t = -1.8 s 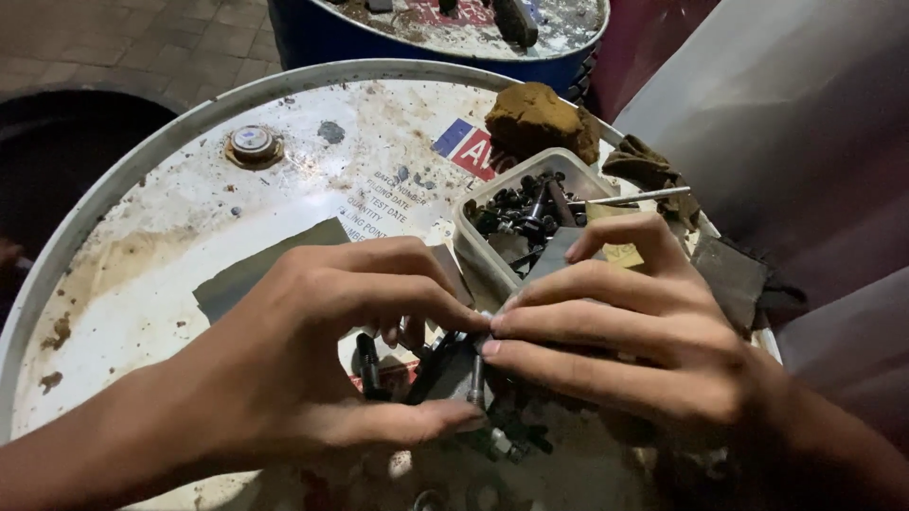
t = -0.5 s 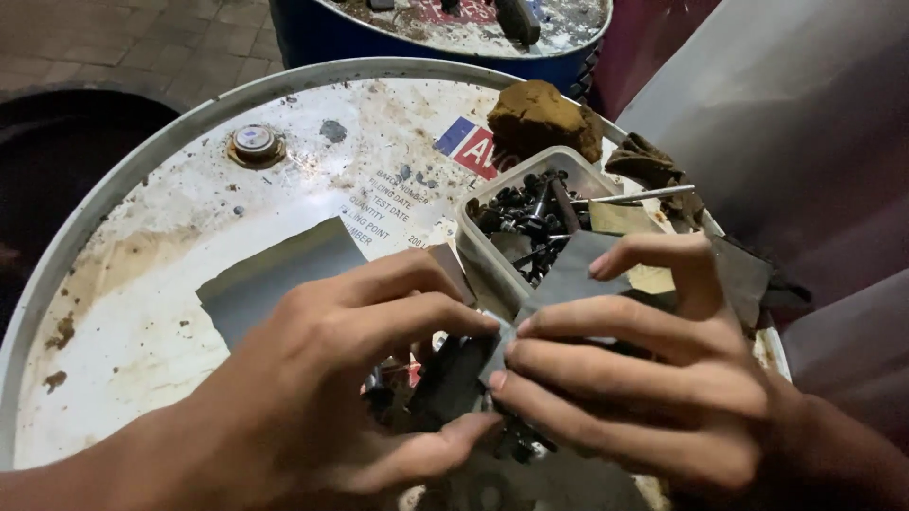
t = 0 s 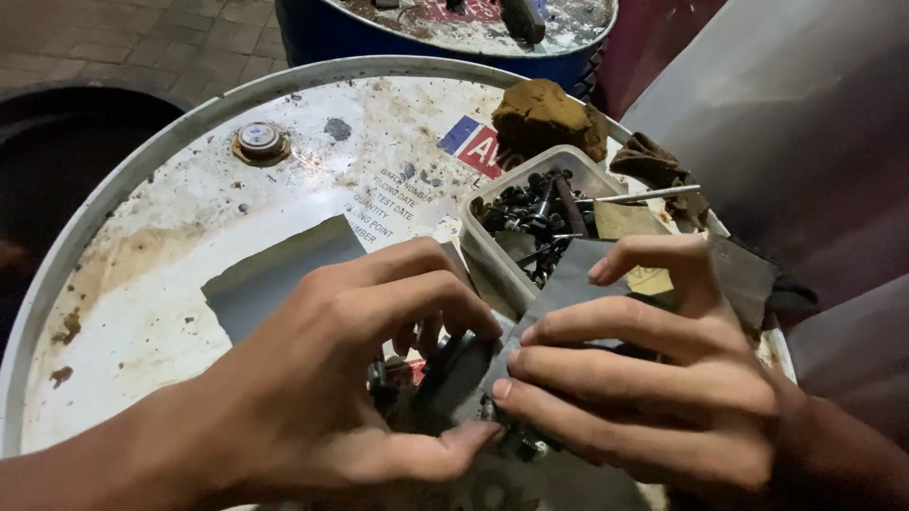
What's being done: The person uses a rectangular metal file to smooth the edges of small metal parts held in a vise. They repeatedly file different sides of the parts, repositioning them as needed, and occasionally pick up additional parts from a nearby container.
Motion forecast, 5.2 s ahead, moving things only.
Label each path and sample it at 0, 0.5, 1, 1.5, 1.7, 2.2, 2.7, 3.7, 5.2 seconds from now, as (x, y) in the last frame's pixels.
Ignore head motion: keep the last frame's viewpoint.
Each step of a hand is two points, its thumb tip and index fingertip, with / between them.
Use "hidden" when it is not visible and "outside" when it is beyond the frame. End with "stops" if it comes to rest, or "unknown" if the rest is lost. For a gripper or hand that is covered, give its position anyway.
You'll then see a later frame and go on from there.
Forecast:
grey rectangular abrasive strip: (561, 324) (558, 318) (561, 308) (563, 302) (561, 318) (561, 313) (565, 308) (564, 316) (561, 304)
left hand: (493, 430)/(498, 346) (494, 427)/(505, 349) (489, 427)/(491, 349) (483, 428)/(486, 357) (479, 428)/(482, 361) (485, 430)/(498, 352) (485, 427)/(497, 351) (486, 423)/(484, 344) (488, 423)/(498, 347)
right hand: (569, 449)/(500, 402) (573, 438)/(496, 389) (574, 431)/(489, 365) (530, 388)/(494, 351) (539, 410)/(500, 385) (573, 431)/(486, 373) (537, 401)/(487, 353) (574, 432)/(498, 382) (551, 413)/(489, 363)

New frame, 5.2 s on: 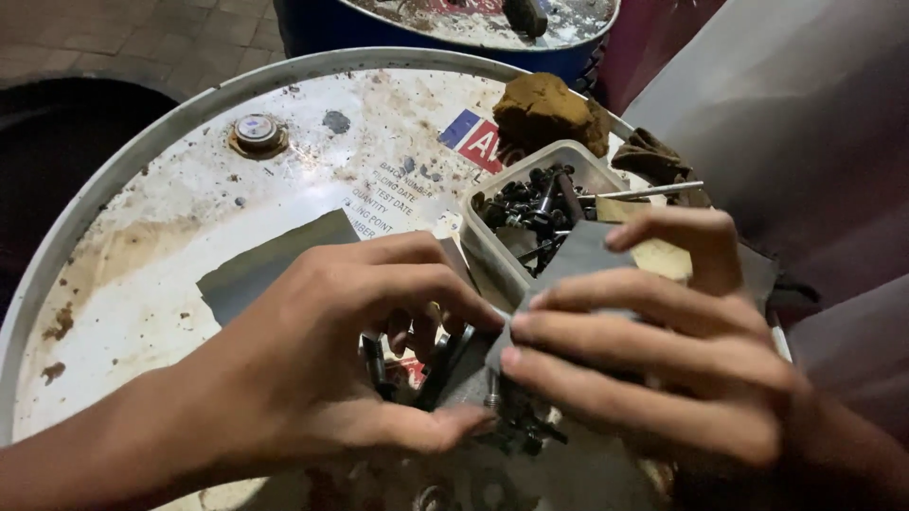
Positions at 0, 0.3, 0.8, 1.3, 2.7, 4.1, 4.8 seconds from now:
grey rectangular abrasive strip: (565, 301) (559, 309) (577, 310) (581, 305) (587, 311) (577, 306) (571, 314)
left hand: (490, 422)/(501, 344) (493, 416)/(500, 323) (505, 401)/(478, 389) (493, 412)/(458, 421) (483, 393)/(455, 411) (486, 394)/(458, 408) (492, 392)/(454, 411)
right hand: (556, 413)/(491, 361) (559, 414)/(499, 369) (624, 459)/(501, 367) (572, 435)/(493, 359) (581, 407)/(505, 359) (611, 413)/(494, 364) (561, 407)/(489, 364)

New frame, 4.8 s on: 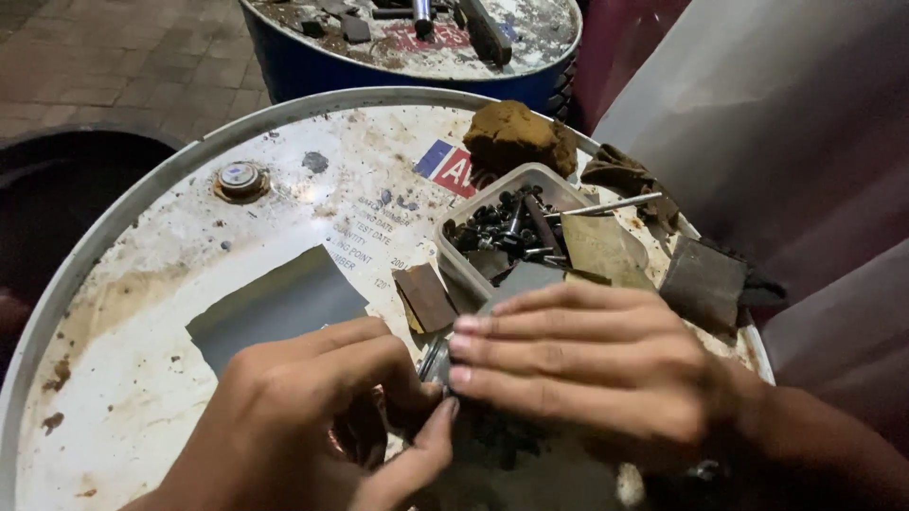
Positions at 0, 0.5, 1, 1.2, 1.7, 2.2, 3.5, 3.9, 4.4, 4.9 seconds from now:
grey rectangular abrasive strip: (514, 329) (515, 340) (538, 304) (531, 306) (513, 328) (507, 337) (488, 343) (494, 341) (494, 325) (476, 353)
small steel pin: (450, 392) (446, 394) (450, 381) (445, 372) (423, 368) (399, 374) (425, 382) (410, 384) (415, 375) (415, 383)
left hand: (456, 407)/(419, 428) (443, 413)/(396, 424) (438, 397)/(403, 401) (423, 394)/(410, 379) (386, 388)/(386, 377) (396, 390)/(392, 376) (413, 401)/(432, 352) (386, 397)/(394, 377) (388, 390)/(388, 383) (382, 396)/(394, 385)
right hand: (505, 417)/(445, 381) (524, 432)/(448, 397) (516, 349)/(472, 308) (529, 350)/(478, 305) (513, 373)/(459, 337) (501, 373)/(454, 350) (505, 411)/(449, 396) (494, 424)/(441, 401) (487, 417)/(433, 376) (491, 442)/(435, 416)

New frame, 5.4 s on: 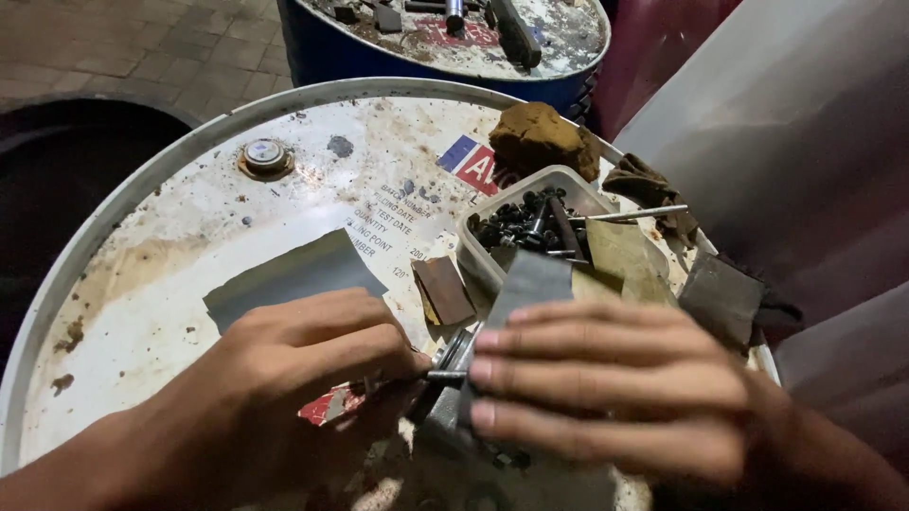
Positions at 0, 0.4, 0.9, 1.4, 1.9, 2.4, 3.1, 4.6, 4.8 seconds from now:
grey rectangular abrasive strip: (518, 345) (515, 355) (515, 362) (517, 370) (519, 357) (512, 373) (516, 356) (513, 386) (515, 373)
small steel pin: (445, 375) (444, 379) (447, 379) (440, 388) (446, 382) (443, 378) (442, 376) (446, 394) (444, 401)
left hand: (418, 388)/(406, 383) (420, 383)/(406, 390) (410, 387)/(412, 383) (416, 376)/(384, 396) (414, 393)/(428, 375) (410, 376)/(412, 384) (411, 374)/(410, 384) (418, 391)/(411, 385) (355, 405)/(404, 391)
right hand: (541, 443)/(465, 413) (562, 479)/(466, 428) (545, 476)/(466, 441) (559, 495)/(475, 461) outside/(463, 435) (533, 486)/(473, 467) (565, 488)/(469, 438) outside/(482, 490) (525, 493)/(475, 466)

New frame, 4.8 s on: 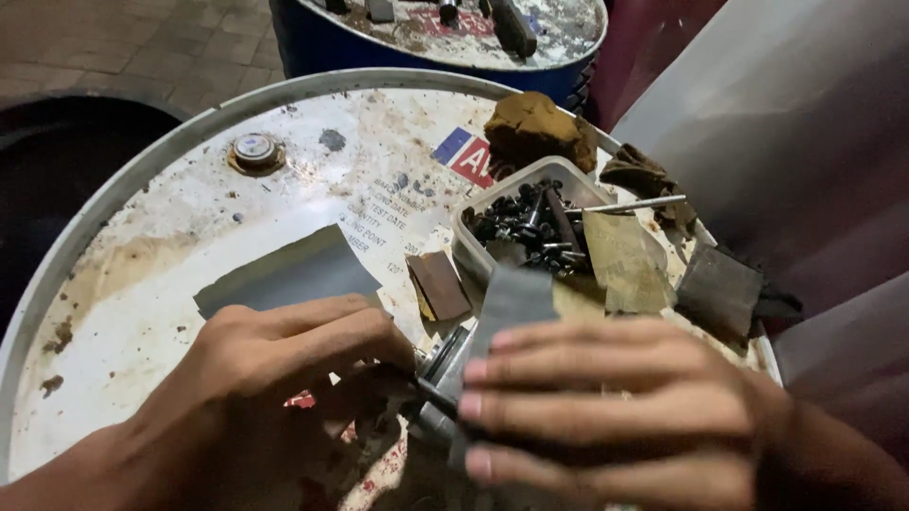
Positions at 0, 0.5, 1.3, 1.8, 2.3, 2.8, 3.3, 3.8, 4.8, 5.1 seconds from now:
grey rectangular abrasive strip: (506, 369) (504, 385) (507, 347) (520, 298) (524, 313) (515, 313) (520, 330) (516, 304) (558, 297) (509, 322)
small steel pin: (436, 397) (434, 393) (431, 392) (431, 390) (435, 374) (434, 370) (437, 369) (432, 370) (435, 368) (435, 376)
left hand: (346, 403)/(394, 388) (396, 385)/(401, 390) (399, 378)/(407, 387) (398, 373)/(401, 381) (406, 373)/(414, 365) (405, 373)/(417, 370) (409, 376)/(416, 373) (406, 372)/(414, 373) (402, 399)/(415, 377) (409, 404)/(413, 383)
right hand: (516, 491)/(466, 464) outside/(467, 491) (538, 463)/(459, 419) (503, 371)/(478, 345) (534, 375)/(475, 346) (501, 409)/(455, 379) (561, 484)/(459, 411) (517, 393)/(462, 377) (545, 360)/(490, 329) (514, 428)/(460, 399)

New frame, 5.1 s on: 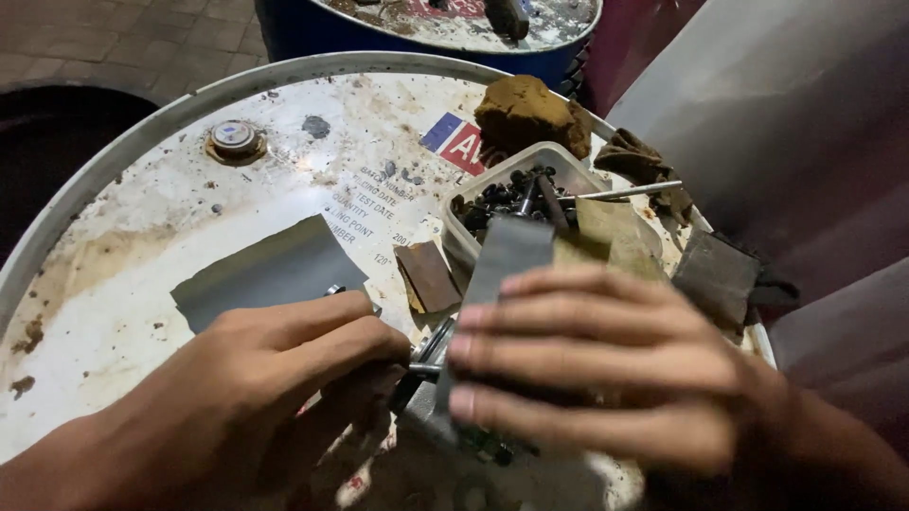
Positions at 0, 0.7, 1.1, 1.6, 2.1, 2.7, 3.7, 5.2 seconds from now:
grey rectangular abrasive strip: (497, 315) (495, 338) (495, 316) (511, 285) (519, 292) (516, 295) (495, 336) (489, 341)
small steel pin: (422, 370) (422, 381) (421, 384) (419, 378) (389, 344) (389, 328) (427, 379) (429, 374)
left hand: (395, 400)/(400, 378) (398, 408)/(362, 397) (397, 379)/(369, 386) (392, 371)/(362, 389) (385, 343)/(368, 340) (385, 328)/(373, 323) (364, 390)/(419, 377) (366, 425)/(422, 357)
right hand: (502, 426)/(446, 396) (553, 495)/(445, 429) (511, 411)/(440, 390) (497, 360)/(461, 343) (515, 363)/(462, 337) (519, 361)/(465, 334) (513, 437)/(449, 419) (512, 457)/(450, 430)

